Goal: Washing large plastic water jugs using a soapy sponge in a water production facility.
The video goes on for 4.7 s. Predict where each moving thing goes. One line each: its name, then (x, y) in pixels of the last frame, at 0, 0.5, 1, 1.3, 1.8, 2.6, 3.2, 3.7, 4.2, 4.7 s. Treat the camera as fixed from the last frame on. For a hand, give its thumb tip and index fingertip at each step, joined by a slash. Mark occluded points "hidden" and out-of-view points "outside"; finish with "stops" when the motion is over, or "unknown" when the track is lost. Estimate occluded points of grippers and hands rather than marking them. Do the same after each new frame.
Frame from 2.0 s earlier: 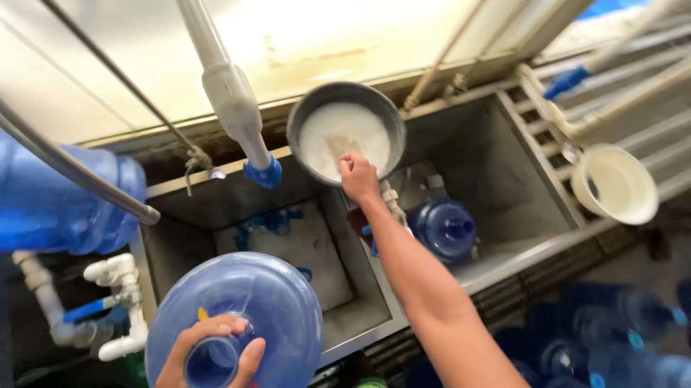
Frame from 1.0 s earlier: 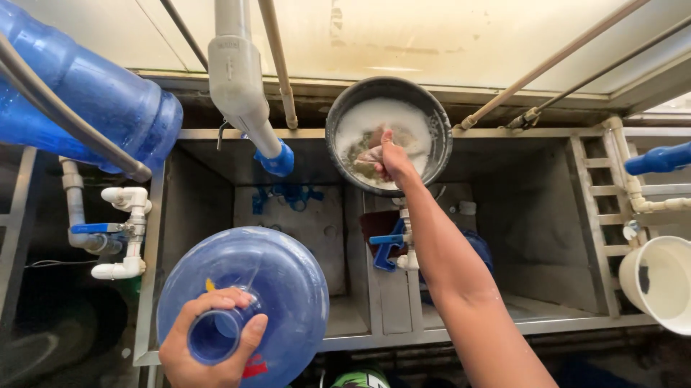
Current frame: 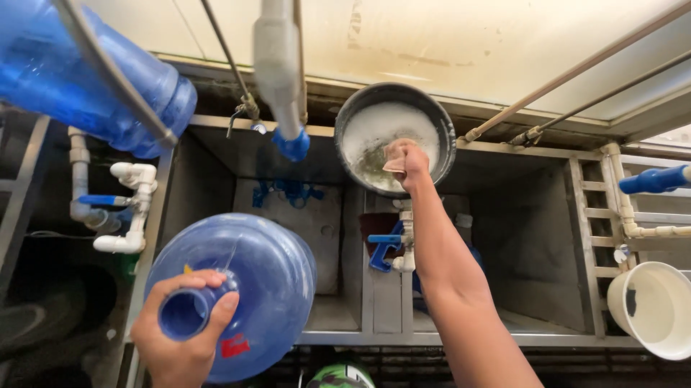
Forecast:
blue water jug with yellow lettering: (232, 293) (170, 319) (92, 356) (88, 350) (102, 343) (96, 349) (74, 363) (74, 362) (73, 348) (72, 357)
thin beige sponge pad: (395, 163) (266, 239) hidden hidden hidden hidden (66, 267) (50, 281) (31, 298) (10, 317)
left hand: (234, 290)/(208, 287) (65, 372)/(30, 370) outside outside outside outside outside outside outside outside
right hand: (401, 155)/(404, 153) (264, 242)/(264, 220) (156, 282)/(154, 254) (185, 289)/(175, 267) (234, 260)/(240, 241) (192, 248)/(187, 240) (83, 283)/(65, 260) (117, 336)/(131, 290) (209, 277)/(221, 247) outside

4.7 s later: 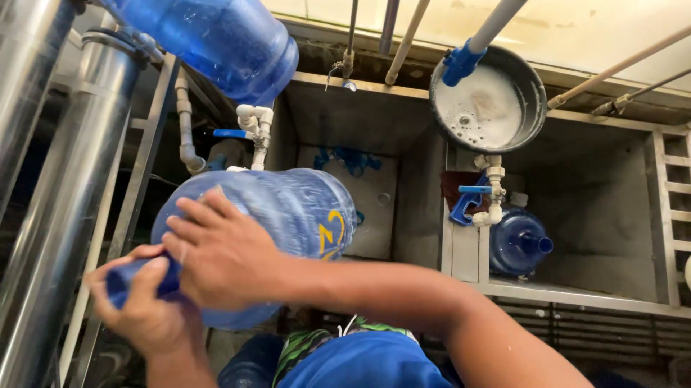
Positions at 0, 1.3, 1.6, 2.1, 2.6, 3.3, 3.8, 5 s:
blue water jug with yellow lettering: (254, 237) (236, 248) (237, 251) (237, 252) (233, 253) (232, 253) (219, 258) (219, 251)
left hand: (161, 264)/(131, 267) (127, 276)/(101, 281) (130, 275)/(108, 286) (121, 295)/(91, 284) (117, 285)/(92, 290) (124, 276)/(97, 290) (82, 290)/(62, 294) (149, 279)/(112, 276)
right hand: (181, 276)/(164, 234) (315, 189)/(315, 172) (242, 259)/(248, 213) (304, 185)/(297, 171) (199, 217)/(182, 187) (195, 302)/(186, 258) (319, 208)/(323, 185) (180, 261)/(155, 230)

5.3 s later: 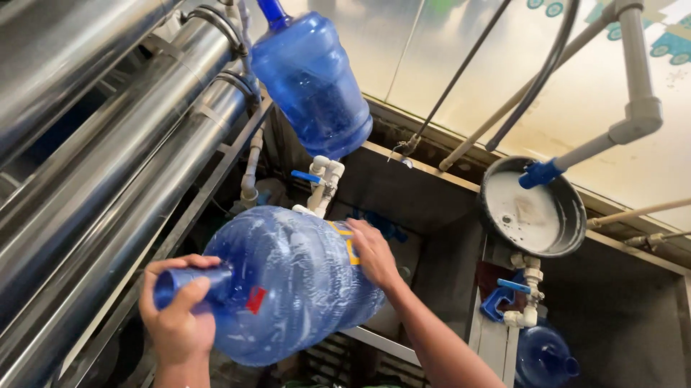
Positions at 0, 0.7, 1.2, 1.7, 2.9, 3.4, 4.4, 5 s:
blue water jug with yellow lettering: (289, 280) (289, 280) (295, 276) (330, 271) (296, 280) (306, 281) (271, 272) (272, 275)
left hand: (204, 284)/(184, 268) (197, 276)/(174, 270) (227, 264)/(193, 267) (336, 267)/(316, 252) (207, 264)/(180, 270) (280, 295)/(251, 281) (143, 250)/(142, 255) (151, 252)/(150, 259)
right hand: (356, 231)/(345, 224) (357, 233)/(348, 226) (333, 295)/(326, 247) (344, 279)/(336, 240) (290, 289)/(295, 243) (356, 220)/(344, 211) (356, 315)/(380, 288) (295, 228)/(296, 213)

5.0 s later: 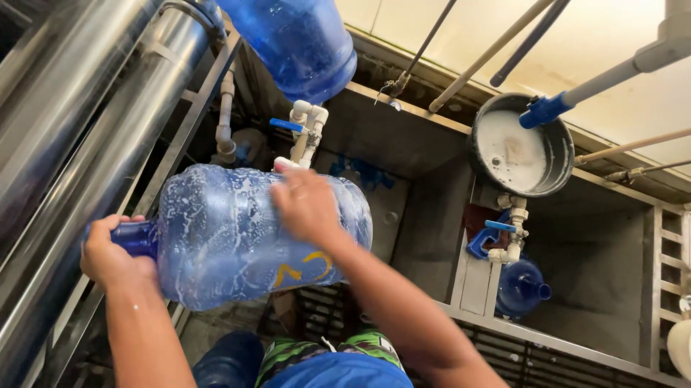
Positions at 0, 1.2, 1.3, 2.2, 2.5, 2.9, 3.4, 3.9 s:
blue water jug with yellow lettering: (257, 235) (266, 234) (270, 238) (273, 240) (282, 245) (266, 241) (284, 251) (260, 231)
left hand: (118, 220)/(119, 226) (115, 227)/(125, 229) (129, 236)/(120, 235) (144, 227)/(127, 243) (170, 240)/(151, 249) (137, 257)/(117, 244) (154, 287)/(132, 258) (104, 214)/(106, 217)
right hand: (277, 185)/(276, 168) (352, 199)/(364, 184) (328, 187)/(337, 179) (335, 217)/(354, 195) (283, 201)/(288, 180) (348, 192)/(359, 180) (274, 255)/(265, 201) (332, 279)/(354, 246)

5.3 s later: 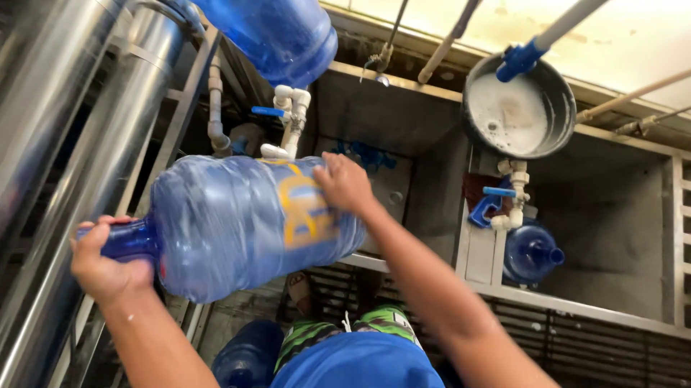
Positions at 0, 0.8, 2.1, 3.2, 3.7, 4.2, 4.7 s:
thin beige sponge pad: hidden hidden (329, 168) (352, 173) (348, 172) (359, 221) (330, 158)
left hand: (107, 230)/(94, 231) (93, 213)/(99, 219) (112, 212)/(122, 216) (105, 240)/(109, 232) (109, 205)/(117, 214) (98, 247)/(94, 232) (101, 221)/(114, 226)
right hand: (317, 168)/(324, 155) (339, 175)/(349, 169) (325, 169)/(331, 157) (356, 190)/(353, 171) (345, 170)/(350, 167) (363, 228)/(369, 205) (329, 153)/(348, 140)

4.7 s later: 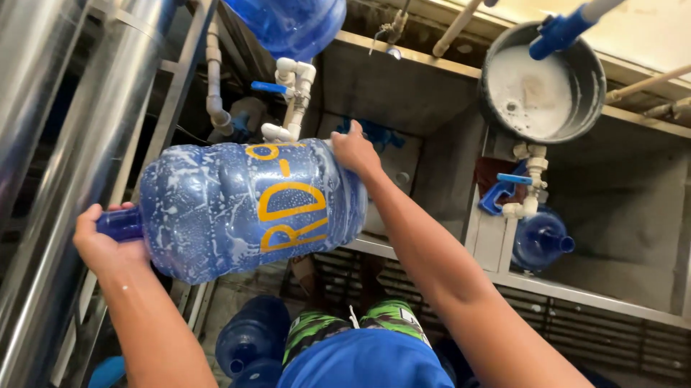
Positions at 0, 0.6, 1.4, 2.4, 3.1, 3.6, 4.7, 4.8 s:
blue water jug with yellow lettering: (248, 207) (245, 205) (266, 205) (283, 234) (512, 252) outside (609, 225) (609, 225)
thin beige sponge pad: (337, 140) (360, 192) (386, 214) (417, 213) (551, 282) (569, 291) (605, 304) (607, 310)
left hand: (96, 206)/(110, 211) (97, 200)/(107, 203) (113, 209)/(106, 198) (137, 304)/(117, 245) (640, 244)/(636, 192) outside (603, 239)/(610, 229) (600, 235)/(609, 230)
right hand: (335, 135)/(357, 121) (360, 194)/(355, 200) (389, 211)/(376, 209) (418, 209)/(404, 217) (554, 284)/(542, 278) (583, 293)/(565, 285) (630, 321)/(599, 299) (631, 328)/(603, 305)

